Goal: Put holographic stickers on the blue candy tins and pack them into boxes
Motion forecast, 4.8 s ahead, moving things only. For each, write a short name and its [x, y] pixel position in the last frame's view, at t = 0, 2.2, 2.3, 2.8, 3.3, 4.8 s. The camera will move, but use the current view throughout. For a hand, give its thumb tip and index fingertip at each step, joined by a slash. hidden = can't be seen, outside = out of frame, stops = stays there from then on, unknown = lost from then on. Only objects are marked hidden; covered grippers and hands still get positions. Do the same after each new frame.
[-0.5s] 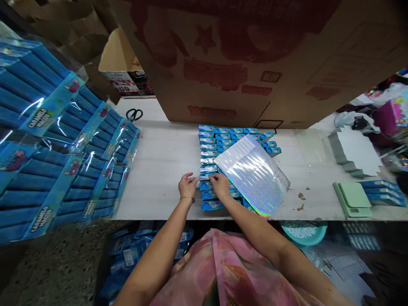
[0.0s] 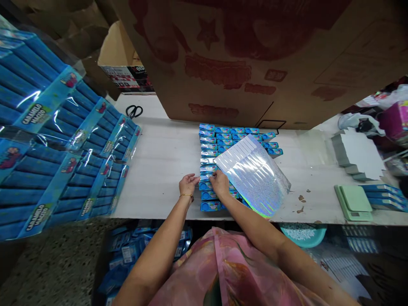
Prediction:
holographic sticker sheet: [253, 176] [253, 176] [253, 176] [253, 176] [253, 176] [263, 167]
holographic sticker strip: hidden [243, 168] [230, 179] [204, 186] [205, 185] hidden
left hand: [200, 176]/[195, 174] [240, 168]/[237, 164] [230, 182]/[226, 176] [199, 186]/[195, 180] [198, 185]/[195, 179] [233, 157]/[225, 149]
right hand: [212, 177]/[212, 175] [241, 171]/[240, 172] [236, 175]/[236, 178] [211, 183]/[212, 187] [210, 185]/[209, 187] [281, 134]/[281, 132]

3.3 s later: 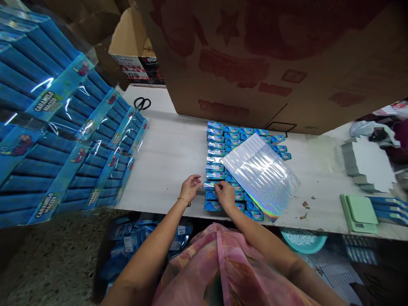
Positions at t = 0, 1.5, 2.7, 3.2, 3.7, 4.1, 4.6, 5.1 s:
holographic sticker sheet: [261, 175] [277, 172] [297, 188] [279, 212] [254, 207] [265, 215] [279, 191] [275, 191]
left hand: [203, 184]/[200, 177] [243, 159]/[234, 150] [260, 175]/[264, 169] [271, 209]/[270, 205] [254, 175]/[247, 169] [272, 167]/[259, 165] [275, 175]/[268, 176] [253, 178]/[251, 179]
right hand: [216, 184]/[215, 187] [294, 139]/[294, 137] [363, 185]/[360, 168] [273, 200]/[262, 195] [318, 215]/[305, 210] [360, 203]/[343, 204] [284, 166]/[276, 162] [268, 189]/[266, 189]

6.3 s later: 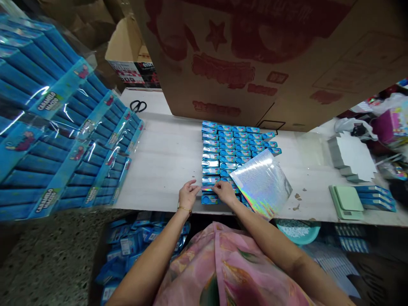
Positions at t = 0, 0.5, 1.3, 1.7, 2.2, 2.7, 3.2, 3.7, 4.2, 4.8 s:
holographic sticker strip: hidden hidden hidden hidden [246, 181] [215, 197] [207, 200] [209, 198] hidden hidden
left hand: [201, 186]/[196, 180] [199, 190]/[198, 186] [235, 174]/[231, 174] [235, 174]/[231, 174] [234, 172]/[232, 172] [210, 196]/[207, 191] [201, 199]/[197, 193] [199, 204]/[203, 197] [226, 183]/[223, 171] [220, 184]/[219, 172]
right hand: [212, 187]/[214, 190] [216, 194]/[211, 188] [242, 177]/[238, 174] [243, 174]/[238, 170] [253, 182]/[251, 184] [221, 192]/[223, 196] [213, 198]/[213, 202] [222, 208]/[213, 198] [248, 176]/[242, 173] [198, 149]/[203, 136]

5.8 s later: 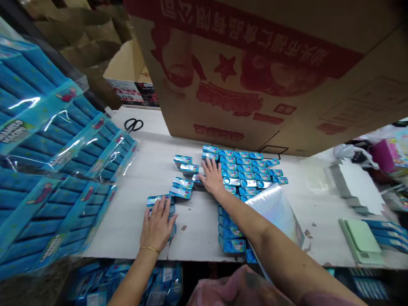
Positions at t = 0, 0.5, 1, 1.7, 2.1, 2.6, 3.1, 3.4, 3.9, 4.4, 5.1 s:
holographic sticker sheet: [277, 221] [277, 221] [277, 221] [272, 231] [276, 234] [278, 231] stops
holographic sticker strip: hidden hidden hidden hidden hidden [268, 233] [236, 250] [233, 247] [235, 244] [238, 247] [235, 246]
bunch of blue candy tins: [161, 212] [161, 212] [157, 213] [145, 214] stops
bunch of blue candy tins: [184, 177] [181, 179] [169, 183] [164, 185] stops
small bunch of blue candy tins: [210, 158] [195, 159] [172, 161] stops
left hand: [175, 215]/[171, 199] [175, 215]/[170, 199] [178, 212]/[174, 197] [243, 213]/[239, 204] [245, 208]/[242, 209] [245, 215]/[246, 215] [230, 253]/[222, 241] [228, 248]/[220, 237] [225, 244]/[220, 237] [230, 246]/[227, 241] [231, 246]/[227, 241]
right hand: [198, 177]/[203, 163] [182, 162]/[190, 151] [175, 183]/[179, 169] [264, 200]/[260, 194] [254, 212]/[247, 207] [279, 233]/[275, 234] [246, 249]/[243, 251] [244, 248]/[241, 249] [245, 248]/[244, 245] [252, 252]/[246, 244] [247, 245]/[244, 245]

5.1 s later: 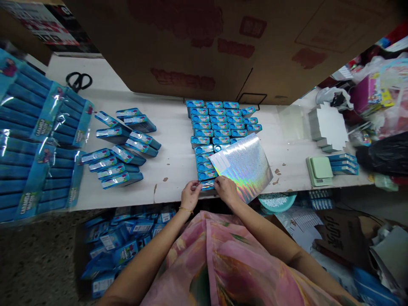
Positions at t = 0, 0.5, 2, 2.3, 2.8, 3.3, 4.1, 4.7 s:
holographic sticker strip: [207, 184] [208, 184] [207, 184] [207, 184] [210, 184] [208, 185] [210, 185] [202, 192]
left hand: [202, 184]/[200, 183] [202, 184]/[199, 182] [202, 184]/[197, 180] [201, 184]/[197, 180] [202, 184]/[197, 180] [202, 184]/[197, 181] [204, 184]/[204, 175] [205, 191]/[207, 191]
right hand: [217, 182]/[215, 184] [218, 185]/[217, 185] [218, 188]/[217, 188] [218, 188]/[216, 187] [222, 185]/[220, 185] [216, 184]/[215, 189] [216, 187]/[215, 189] [212, 193]/[207, 189]

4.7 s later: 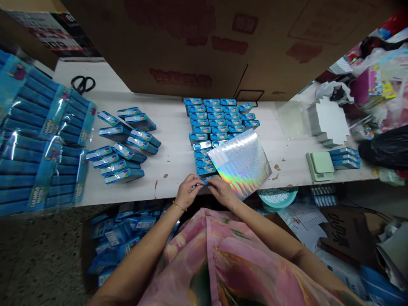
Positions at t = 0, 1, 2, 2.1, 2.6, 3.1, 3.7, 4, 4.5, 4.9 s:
holographic sticker strip: [200, 185] [203, 195] [201, 197] [201, 197] [193, 187] [194, 189] [190, 188] [188, 187] hidden hidden
left hand: [202, 185]/[205, 185] [199, 194]/[204, 194] [202, 194]/[201, 198] [201, 193]/[200, 198] [197, 192]/[197, 183] [198, 189]/[198, 182] [193, 189]/[191, 179] [190, 189]/[188, 182] [206, 170]/[204, 162] [221, 155]/[222, 153]
right hand: [210, 187]/[205, 183] [205, 195]/[205, 194] [206, 200]/[203, 194] [205, 199]/[202, 195] [197, 186]/[196, 189] [199, 188]/[197, 191] [221, 153]/[223, 155] [214, 150]/[214, 152] [223, 152]/[218, 151] [227, 149]/[222, 146]

